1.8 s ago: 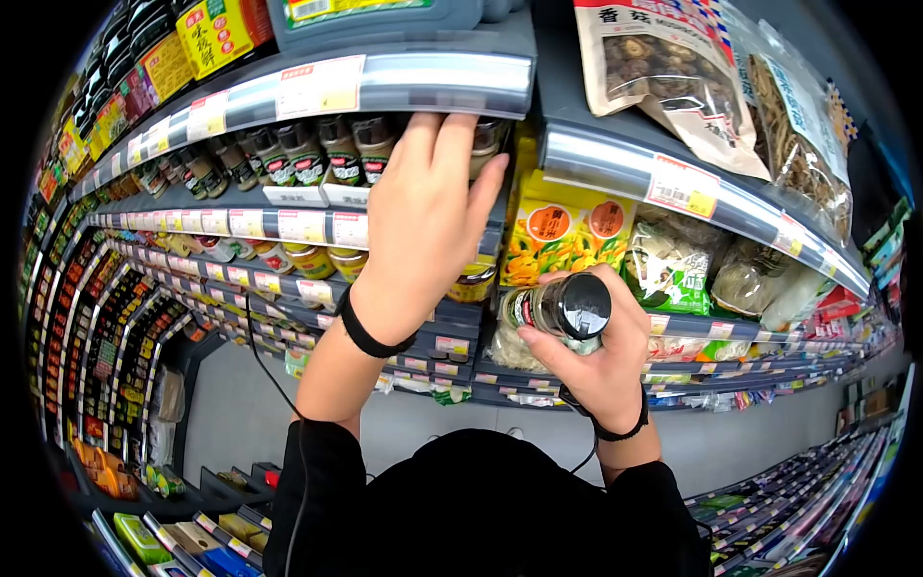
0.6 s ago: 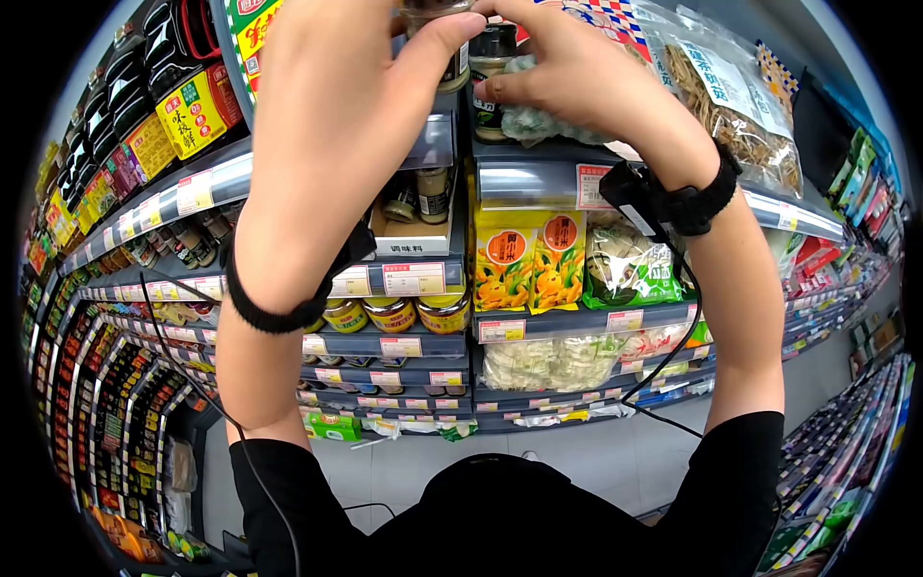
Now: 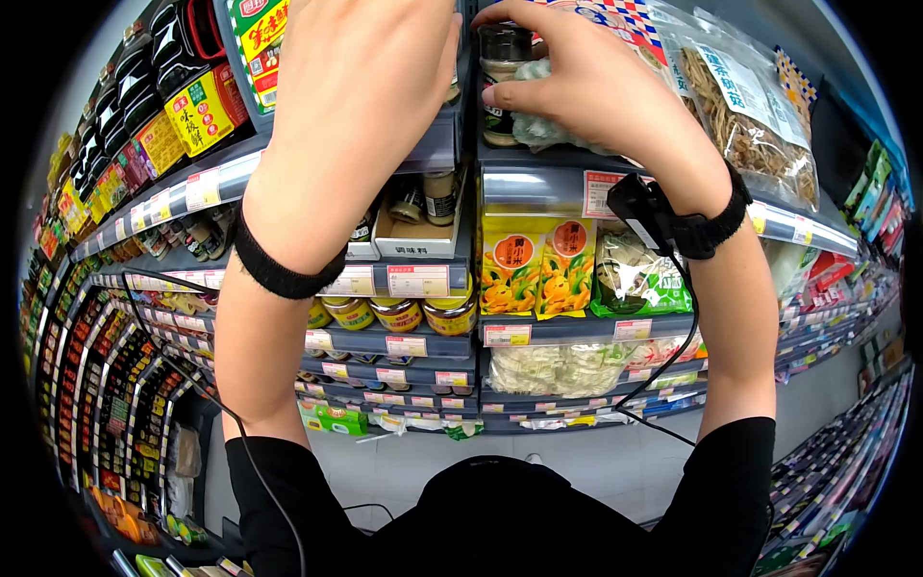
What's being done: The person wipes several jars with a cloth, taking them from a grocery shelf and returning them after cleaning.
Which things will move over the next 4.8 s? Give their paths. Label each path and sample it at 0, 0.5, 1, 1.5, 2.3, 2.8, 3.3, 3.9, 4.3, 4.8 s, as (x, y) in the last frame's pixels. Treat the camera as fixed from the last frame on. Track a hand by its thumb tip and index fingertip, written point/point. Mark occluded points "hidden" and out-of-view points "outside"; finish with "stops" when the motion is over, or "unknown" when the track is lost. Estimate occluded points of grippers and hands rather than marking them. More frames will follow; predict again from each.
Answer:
green and white cloth: (544, 124) (549, 130) (665, 247) (615, 345) (574, 353) (499, 340) (642, 294) (660, 132) (661, 129) (675, 129)
black-capped spice jar: (453, 75) (445, 72) (429, 68) stops
black-capped spice jar: (440, 195) (440, 195) (440, 195) (446, 193) (455, 191) (431, 289) (478, 294) (577, 68) (582, 70) (588, 73)
black-capped spice jar: (407, 201) (407, 201) hidden hidden hidden (452, 335) (616, 229) (627, 98) (639, 93) (638, 106)
left hand: (442, 16)/outside (411, 13)/outside (426, 242)/(416, 200) (460, 178)/(428, 177) (457, 200)/(410, 155) (464, 268)/(388, 274) (541, 321)/(446, 205) (628, 69)/(613, 17) (631, 86)/(630, 17) (627, 89)/(615, 27)
right hand: (496, 91)/(491, 26) (499, 97)/(502, 5) (629, 208)/(693, 82) (580, 340)/(623, 248) (539, 351)/(541, 294) (470, 349)/(455, 289) (609, 256)/(649, 176) (628, 77)/(624, 46) (640, 70)/(624, 29) (641, 77)/(629, 33)

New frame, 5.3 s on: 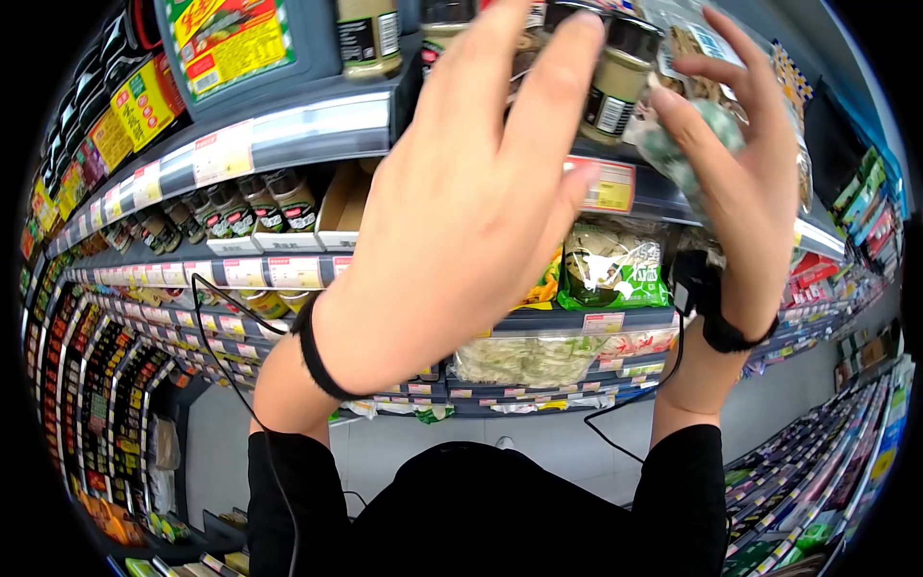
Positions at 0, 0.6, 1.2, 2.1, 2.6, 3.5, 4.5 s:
green and white cloth: (692, 147) (589, 352) (489, 374) (409, 267) (408, 296) hidden (439, 369)
black-capped spice jar: (565, 43) (559, 75) stops
black-capped spice jar: hidden hidden hidden hidden hidden (394, 221) (407, 286)
black-capped spice jar: hidden hidden hidden hidden hidden (350, 222) (368, 315)
white cardboard display tray: (343, 209) (343, 209) (343, 209) (376, 240) (376, 261) (371, 292) (380, 302)
left hand: (568, 157)/(591, 20) (354, 213)/(348, 184) (380, 175)/(382, 165) (383, 202)/(405, 167) (386, 215)/(399, 190) (368, 234)/(367, 156) (398, 311)/(393, 211)
right hand: (660, 100)/(705, 16) (568, 343)/(634, 233) (460, 370)/(447, 307) (394, 243)/(405, 230) (399, 261)/(407, 254) (424, 348)/(423, 326) (444, 351)/(440, 337)

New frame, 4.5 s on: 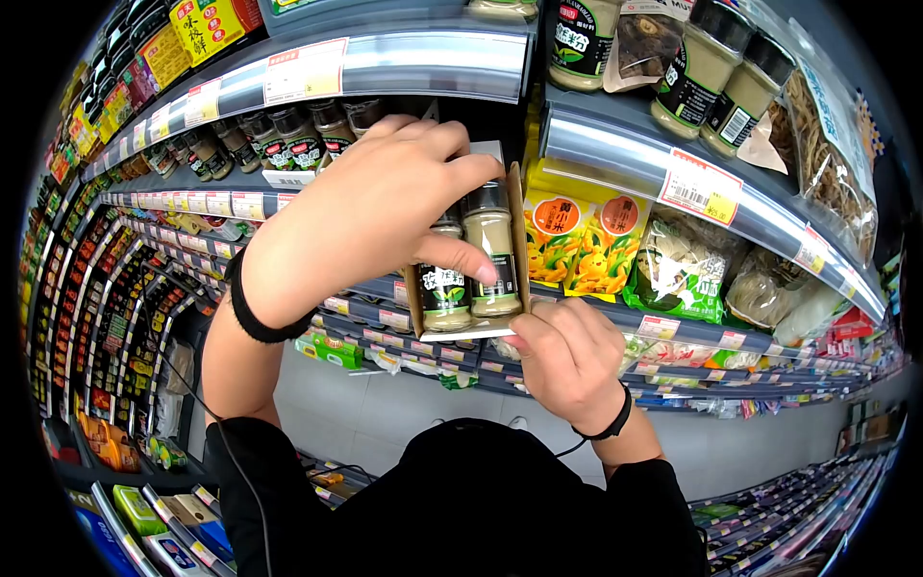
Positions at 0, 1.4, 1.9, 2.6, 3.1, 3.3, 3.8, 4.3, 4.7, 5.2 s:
green and white cloth: (508, 348) hidden hidden hidden hidden hidden (481, 291) (456, 348) (391, 301) (421, 307)
black-capped spice jar: (490, 252) (487, 252) (478, 192) (492, 210) (446, 167) (425, 172) (418, 273) (419, 314) (417, 342) (407, 332)
black-capped spice jar: (441, 277) (435, 297) hidden hidden (406, 152) (400, 214) (395, 326) (396, 388) (386, 399) (367, 395)
white cardboard display tray: (469, 267) (463, 285) (467, 259) (480, 156) (488, 152) (473, 152) (469, 162) stops
left hand: (478, 278)/(492, 169) (502, 238)/(491, 170) (490, 200)/(478, 138) (491, 224)/(515, 189) (454, 210)/(464, 182) (424, 197)/(420, 146) (450, 288)/(414, 205) (412, 329)/(430, 296) (392, 340)/(430, 312) (384, 319)/(431, 296)
right hand: (515, 329)/(517, 314) (504, 320)/(513, 310) (508, 312)/(515, 293) (525, 264)/(530, 253) (507, 191)/(516, 182) (507, 193)/(514, 186) (432, 296)/(447, 234) (414, 362)/(445, 342) (375, 312)/(372, 287) (404, 304)/(411, 273)

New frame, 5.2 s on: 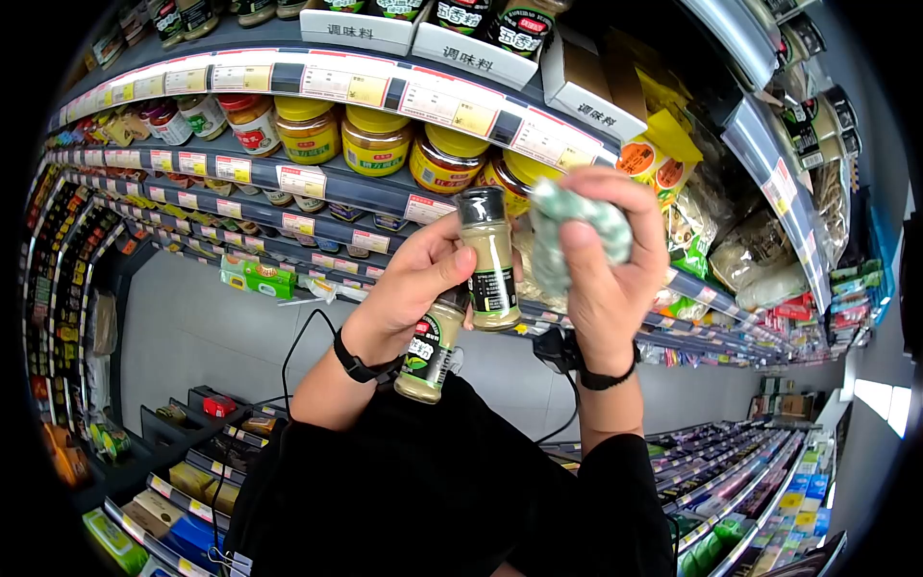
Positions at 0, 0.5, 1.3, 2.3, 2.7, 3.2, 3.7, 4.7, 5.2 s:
green and white cloth: (577, 234) (499, 239) (496, 288) (602, 327) (614, 297) (608, 297) (634, 320) (660, 209) (659, 138)
black-capped spice jar: (489, 260) (478, 265) (447, 275) (496, 267) (523, 248) (567, 217) (578, 203) (664, 143) (672, 83)
black-capped spice jar: (430, 346) (452, 343) (419, 351) (446, 342) (517, 289) (505, 360) (493, 320) (499, 263) hidden
white cardboard display tray: (594, 87) (594, 87) (594, 87) (594, 87) (594, 87) (594, 87) (594, 87) (594, 87) (572, 66)
left hand: (476, 243)/(508, 217) (473, 240)/(490, 228) (412, 221)/(447, 201) (502, 311)/(504, 218) (553, 262)/(616, 214) (582, 242)/(570, 154) (591, 197)/(557, 101) (582, 174)/(573, 110) (566, 158)/(590, 91)
right hand: (544, 227)/(568, 189) (478, 242)/(476, 210) (470, 298)/(469, 270) (567, 308)/(591, 301) (565, 311)/(610, 285) (568, 297)/(607, 273) (604, 291)/(635, 299) (632, 150)/(700, 81) (632, 87)/(712, 65)

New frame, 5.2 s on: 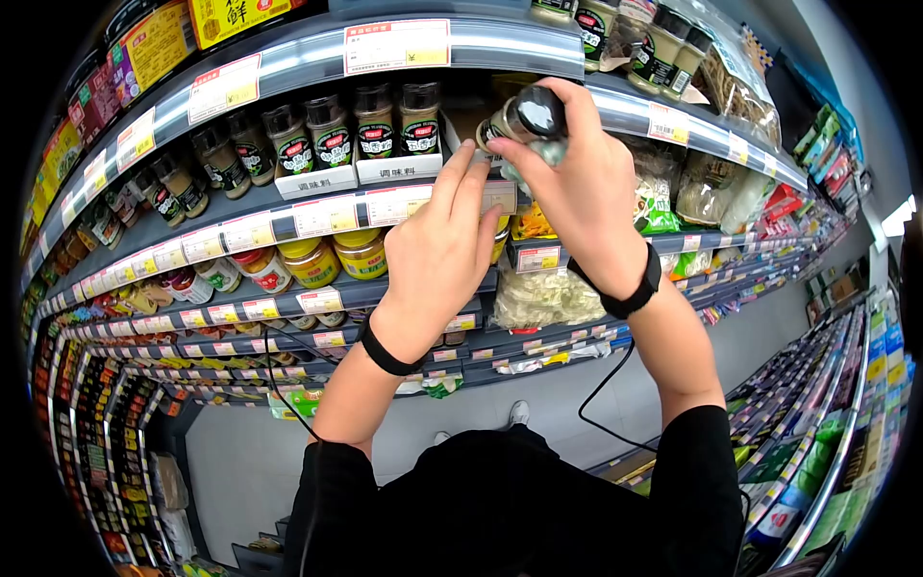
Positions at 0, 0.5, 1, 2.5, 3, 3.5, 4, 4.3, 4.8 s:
green and white cloth: (534, 162) (510, 145) (497, 155) (554, 341) (576, 314) (537, 306) (519, 266) (487, 371) (556, 294)
black-capped spice jar: (519, 121) (491, 115) (486, 96) (460, 116) stops
black-capped spice jar: hidden hidden hidden (517, 321) (521, 300) (497, 303) (492, 310) (446, 292) (501, 322)
white cardboard display tray: (469, 137) (496, 178) (495, 176) (484, 146) stops
left hand: (490, 207)/(479, 156) (475, 178)/(479, 147) (457, 166)/(465, 148) (520, 268)/(510, 243) (512, 295)/(512, 278) (471, 293)/(500, 277) (494, 301)/(490, 265) (425, 297)/(449, 266) (510, 340)/(493, 293)
right hand: (500, 139)/(541, 87) (478, 123)/(518, 87) (475, 99)/(500, 104) (528, 354)/(524, 320) (549, 308)/(549, 279) (512, 315)/(528, 291) (498, 280)/(502, 243) (482, 378)/(474, 363) (534, 300)/(530, 275)

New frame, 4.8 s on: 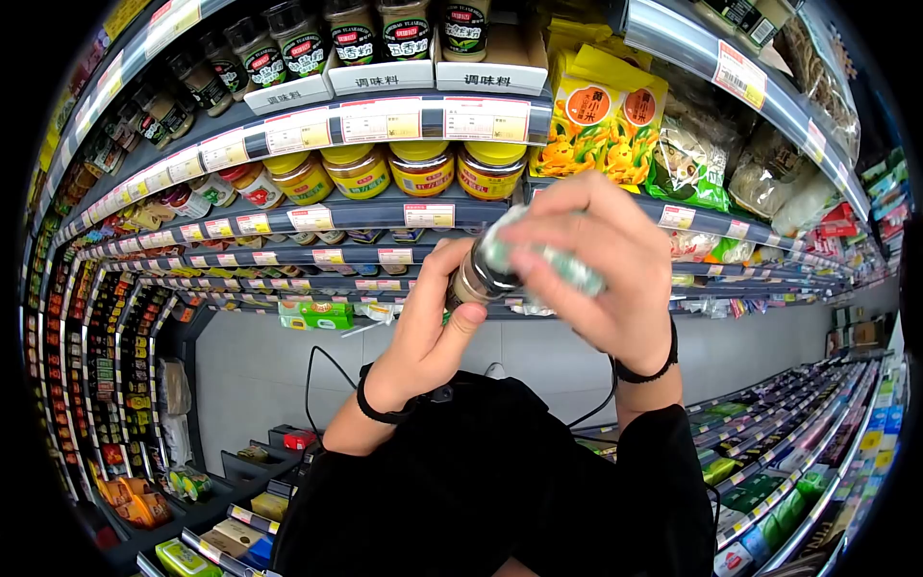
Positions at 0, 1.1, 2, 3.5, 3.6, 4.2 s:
green and white cloth: (545, 260) (476, 317) (469, 310) (533, 357) (584, 350) (588, 238)
black-capped spice jar: (480, 277) (426, 248) (435, 254) (478, 293) (487, 298) (518, 198)
left hand: (484, 302)/(479, 239) (404, 243)/(424, 206) (430, 243)/(436, 220) (438, 261)/(471, 198) (435, 260)/(483, 200) (442, 137)/(487, 96)
right hand: (516, 261)/(512, 229) (465, 321)/(462, 301) (468, 331)/(446, 310) (516, 360)/(531, 348) (535, 357)/(557, 339) (510, 235)/(536, 116)

